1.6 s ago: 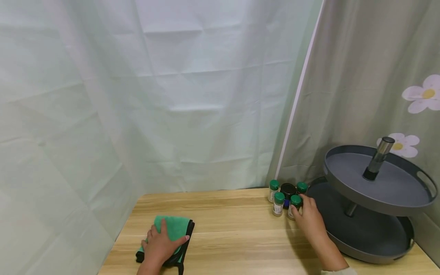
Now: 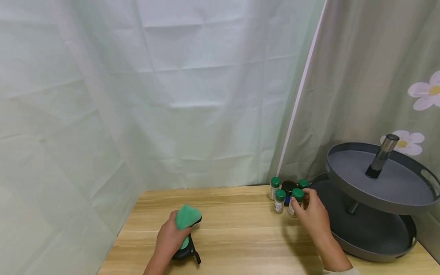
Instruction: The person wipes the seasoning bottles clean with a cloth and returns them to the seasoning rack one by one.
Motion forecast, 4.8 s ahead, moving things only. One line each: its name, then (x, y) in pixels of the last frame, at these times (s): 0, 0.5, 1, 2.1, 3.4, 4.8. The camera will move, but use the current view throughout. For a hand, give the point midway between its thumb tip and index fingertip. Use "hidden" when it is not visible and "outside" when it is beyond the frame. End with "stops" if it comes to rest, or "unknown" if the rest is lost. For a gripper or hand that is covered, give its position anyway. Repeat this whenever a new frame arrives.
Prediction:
green cloth with black trim: (184, 231) (199, 225) (217, 221) (237, 229) (234, 235) (225, 236)
green-capped seasoning bottle: (296, 202) (281, 206) (256, 216) (252, 220) stops
left hand: (177, 221) (192, 213) (211, 210) (225, 206) (227, 208) (226, 210)
right hand: (291, 195) (275, 198) (246, 210) (240, 212) (237, 212) (237, 217)

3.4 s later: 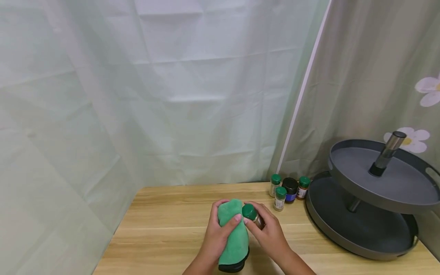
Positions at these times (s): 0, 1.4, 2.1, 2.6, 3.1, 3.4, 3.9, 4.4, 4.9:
green cloth with black trim: (234, 235) (225, 235) stops
right hand: (237, 211) (237, 216) (233, 223) (239, 213) (234, 223) (234, 223) (240, 215) (234, 223) (236, 220)

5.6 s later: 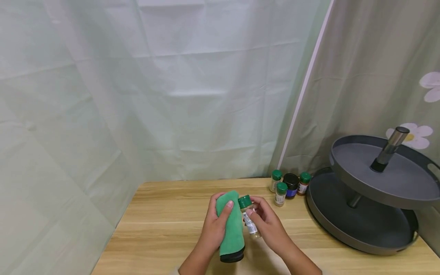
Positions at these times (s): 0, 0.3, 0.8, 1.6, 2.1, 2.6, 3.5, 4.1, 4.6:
green cloth with black trim: (232, 227) (236, 230) (246, 239) (237, 233) (245, 240) (239, 236) (244, 239) (236, 234) (240, 236)
green-capped seasoning bottle: (250, 217) (251, 218) (262, 210) (252, 218) (262, 208) (254, 213) (261, 210) (251, 216) (255, 214)
left hand: (223, 198) (226, 200) (243, 212) (230, 203) (243, 213) (233, 206) (241, 212) (230, 203) (235, 207)
right hand: (240, 204) (241, 205) (256, 197) (241, 205) (255, 196) (246, 200) (255, 198) (244, 203) (246, 202)

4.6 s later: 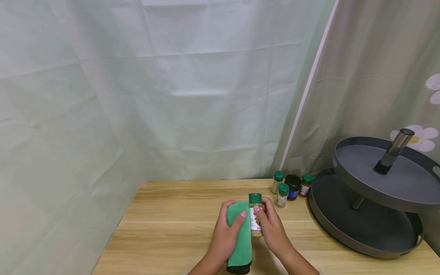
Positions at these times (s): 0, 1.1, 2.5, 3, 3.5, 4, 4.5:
left hand: (236, 208) (230, 204) (229, 202) (242, 212) (236, 207) (230, 203) (243, 213)
right hand: (247, 203) (242, 205) (242, 206) (255, 199) (250, 199) (243, 205) (256, 198)

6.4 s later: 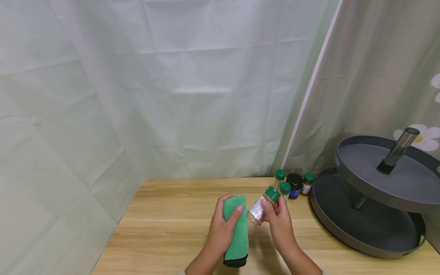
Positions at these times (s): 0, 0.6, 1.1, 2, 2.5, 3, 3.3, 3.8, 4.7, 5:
green cloth with black trim: (236, 231) (238, 234) (242, 240) (240, 238) (241, 239) (238, 234) stops
green-capped seasoning bottle: (263, 205) (267, 202) (270, 200) (269, 201) (270, 200) (267, 204) (268, 202) (269, 199) (265, 203) (265, 203)
left hand: (232, 202) (236, 204) (244, 212) (241, 209) (242, 210) (234, 203) (236, 205) (239, 208) (235, 204) (236, 206)
right hand: (257, 196) (262, 196) (266, 193) (265, 195) (266, 194) (263, 197) (264, 196) (266, 194) (260, 197) (261, 196)

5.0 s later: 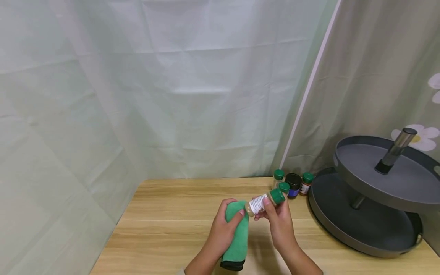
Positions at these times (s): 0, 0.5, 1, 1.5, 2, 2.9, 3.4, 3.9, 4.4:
green cloth with black trim: (236, 235) (231, 230) (223, 225) (222, 231) (223, 238) stops
green-capped seasoning bottle: (264, 202) (279, 194) (302, 187) (320, 192) (334, 197) (336, 209) (333, 206) (329, 202) (326, 197)
left hand: (235, 206) (227, 200) (218, 196) (218, 203) (219, 211) (220, 214) stops
right hand: (260, 196) (272, 189) (295, 184) (311, 187) (325, 195) (326, 205) (323, 203) (321, 199) (322, 195)

